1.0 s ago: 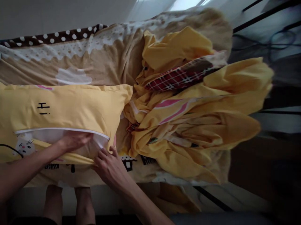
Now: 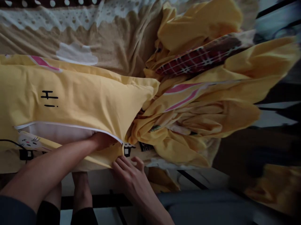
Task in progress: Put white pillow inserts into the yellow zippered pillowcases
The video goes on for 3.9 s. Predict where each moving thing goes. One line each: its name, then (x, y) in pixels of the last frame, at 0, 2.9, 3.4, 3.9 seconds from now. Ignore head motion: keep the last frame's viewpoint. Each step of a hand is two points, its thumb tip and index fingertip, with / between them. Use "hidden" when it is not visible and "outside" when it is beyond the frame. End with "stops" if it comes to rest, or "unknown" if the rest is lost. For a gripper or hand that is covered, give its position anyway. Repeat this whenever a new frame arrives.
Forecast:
pillow in yellow bunny pillowcase: (66, 114) (74, 112) (77, 111) (78, 110)

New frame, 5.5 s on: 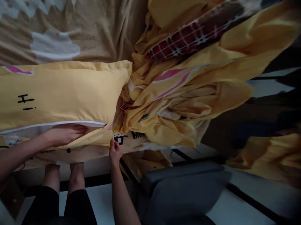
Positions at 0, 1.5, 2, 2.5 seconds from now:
pillow in yellow bunny pillowcase: (59, 105) (3, 214) (50, 151) (58, 153)

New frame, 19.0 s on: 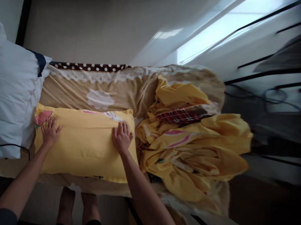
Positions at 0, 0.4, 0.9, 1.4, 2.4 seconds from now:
left hand: (59, 125)/(55, 118) (70, 121)/(70, 115) (61, 121)/(58, 114) (62, 122)/(58, 114) (66, 130)/(66, 121)
right hand: (114, 128)/(119, 122) (92, 123)/(93, 116) (113, 130)/(118, 121) (113, 131)/(118, 122) (109, 135)/(115, 126)

